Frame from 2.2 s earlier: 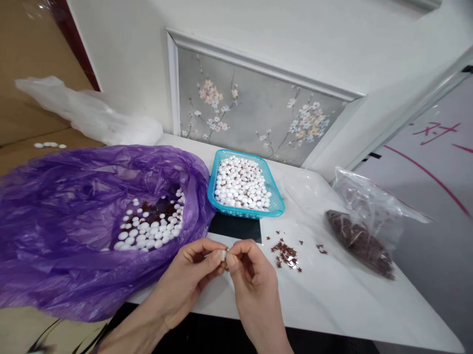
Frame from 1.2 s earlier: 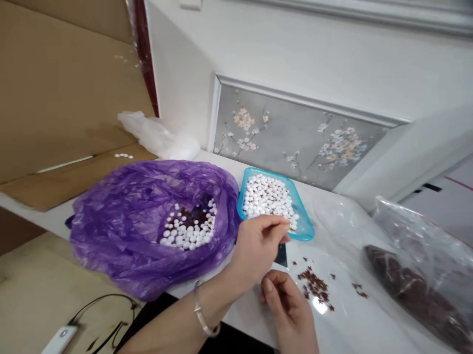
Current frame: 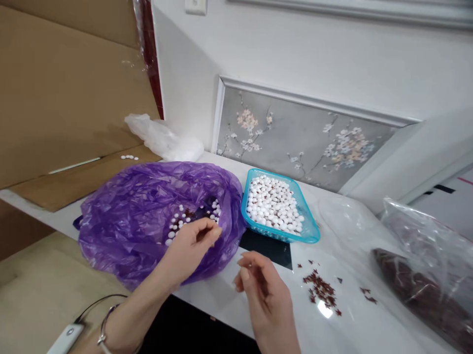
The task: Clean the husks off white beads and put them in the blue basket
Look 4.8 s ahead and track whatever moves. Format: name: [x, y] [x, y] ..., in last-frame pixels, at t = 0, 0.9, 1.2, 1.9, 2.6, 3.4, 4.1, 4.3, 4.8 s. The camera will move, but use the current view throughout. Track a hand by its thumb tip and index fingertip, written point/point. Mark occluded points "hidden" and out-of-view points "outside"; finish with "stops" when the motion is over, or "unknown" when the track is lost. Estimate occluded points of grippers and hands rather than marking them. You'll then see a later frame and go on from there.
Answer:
left hand: [221, 229]/[218, 243] [211, 249]/[222, 241] [201, 226]/[211, 224] [218, 197]/[214, 206] [209, 206]/[212, 211] [207, 217]/[213, 222] [219, 213]/[217, 209] [215, 203]/[218, 205] [259, 257]/[259, 260]
right hand: [247, 269]/[242, 261] [226, 264]/[214, 269] [236, 260]/[223, 261] [234, 258]/[220, 256] [232, 256]/[220, 256] [233, 258]/[220, 255] [236, 254]/[225, 254] [240, 253]/[230, 256] [270, 267]/[267, 269]

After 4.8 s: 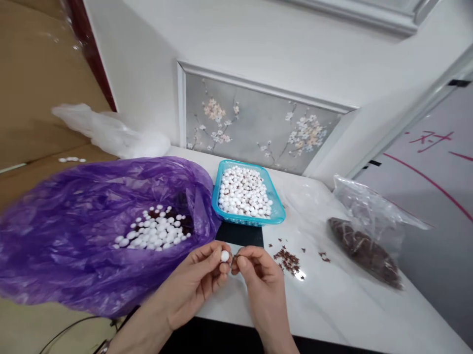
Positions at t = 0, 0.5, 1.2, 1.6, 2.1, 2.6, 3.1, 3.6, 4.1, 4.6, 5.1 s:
left hand: [227, 250]/[229, 252] [227, 256]/[229, 256] [225, 258]/[228, 257] [225, 259]/[228, 257] [226, 259]/[227, 258] [222, 257]/[225, 252] [232, 261]/[233, 258] [247, 197]/[249, 181] [166, 228]/[177, 225] [185, 229]/[191, 225] [226, 253]/[228, 248]
right hand: [241, 257]/[238, 259] [236, 265]/[232, 268] [232, 264]/[228, 268] [233, 264]/[230, 266] [232, 263]/[229, 268] [245, 254]/[243, 262] [248, 268]/[239, 271] [287, 268]/[281, 269] [295, 269]/[292, 266] [259, 267]/[259, 271] [253, 268]/[250, 267]

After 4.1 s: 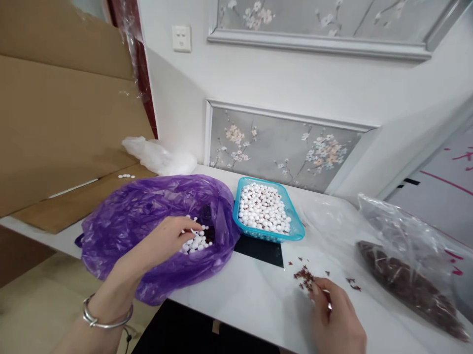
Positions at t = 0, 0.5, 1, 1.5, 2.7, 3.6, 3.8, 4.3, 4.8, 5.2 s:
white bead: hidden hidden [245, 258] [249, 266] [250, 269] [250, 262] [250, 264] [267, 275] [276, 260] [269, 241]
left hand: [199, 231]/[206, 229] [214, 233]/[217, 231] [247, 256]/[249, 254] [250, 260]/[253, 273] [251, 264]/[255, 267] [253, 268]/[251, 260] [256, 270]/[254, 260] [271, 278]/[274, 272] [282, 275]/[285, 258] [271, 242]/[276, 238]
right hand: [316, 286]/[313, 284] [277, 277]/[278, 282] [271, 275]/[269, 274] [258, 270]/[256, 279] [271, 269]/[269, 265] [264, 277]/[259, 278] [293, 282]/[289, 279] [329, 294]/[321, 296] [329, 295]/[320, 297] [331, 296]/[323, 300]

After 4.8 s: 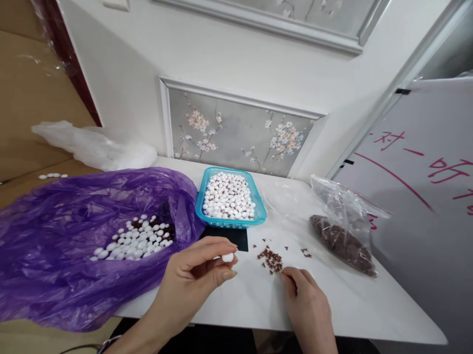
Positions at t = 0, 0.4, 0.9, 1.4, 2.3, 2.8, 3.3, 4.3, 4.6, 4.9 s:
white bead: [228, 257] [227, 235] hidden hidden hidden hidden hidden hidden hidden hidden
white bead: hidden hidden hidden hidden [204, 266] [206, 270] [208, 263] [223, 247] hidden hidden
left hand: [235, 271]/[236, 253] [229, 236]/[234, 231] [166, 216]/[176, 211] [156, 227]/[166, 221] [204, 254]/[207, 274] [206, 258]/[206, 281] [209, 257]/[212, 260] [229, 248]/[229, 240] [215, 209]/[216, 192] [157, 217]/[167, 215]
right hand: [287, 274]/[281, 276] [289, 273]/[283, 278] [294, 277]/[292, 276] [282, 274]/[284, 270] [215, 269]/[210, 279] [214, 269]/[212, 276] [239, 263]/[235, 273] [284, 264]/[281, 267] [286, 271]/[282, 268] [284, 269]/[281, 273]

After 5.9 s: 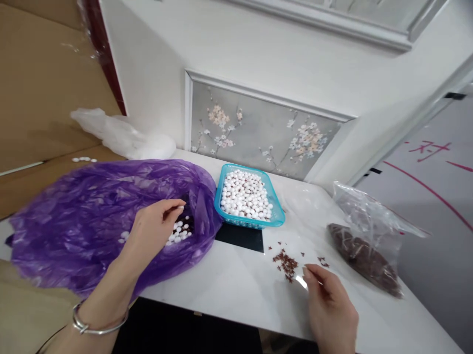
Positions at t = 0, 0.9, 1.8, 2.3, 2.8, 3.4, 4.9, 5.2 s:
white bead: hidden [229, 255] [228, 260] [233, 266] [234, 265] [232, 268] [249, 270] [251, 268]
left hand: [182, 210]/[185, 205] [231, 252]/[231, 257] [231, 260]/[228, 260] [237, 268]/[232, 268] [234, 271]/[238, 264] [234, 275]/[235, 269] [249, 275]/[254, 268] [250, 277]/[258, 269]
right hand: [307, 270]/[306, 269] [243, 257]/[239, 265] [233, 261]/[232, 272] [236, 261]/[240, 265] [239, 273]/[242, 266] [236, 273]/[241, 268] [293, 242]/[286, 239] [287, 240]/[280, 244]

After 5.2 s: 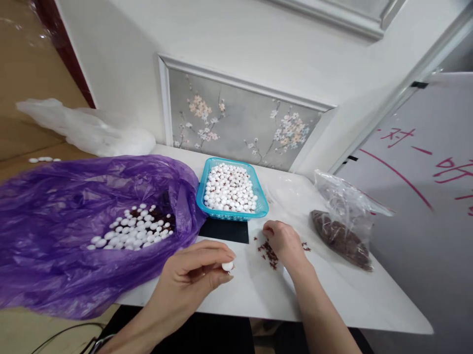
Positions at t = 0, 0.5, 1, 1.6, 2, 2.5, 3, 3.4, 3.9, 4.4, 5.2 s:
white bead: hidden hidden hidden [184, 246] [202, 251] [206, 256] [204, 258] [204, 257] [200, 255] [202, 260] [203, 265]
left hand: [228, 274]/[234, 266] [216, 205]/[223, 187] [134, 220]/[151, 213] [181, 246]/[186, 241] [201, 245]/[207, 253] [206, 247]/[210, 260] [205, 251]/[208, 263] [204, 252]/[208, 261] [200, 252]/[205, 256] [207, 266]/[207, 261] [210, 276]/[211, 264]
right hand: [271, 232]/[264, 236] [275, 228]/[276, 231] [248, 245]/[249, 245] [217, 262]/[215, 264] [217, 263]/[215, 267] [214, 259]/[211, 269] [211, 259]/[209, 271] [209, 257]/[213, 262] [218, 264]/[218, 270] [213, 279]/[208, 285] [258, 239]/[251, 242]

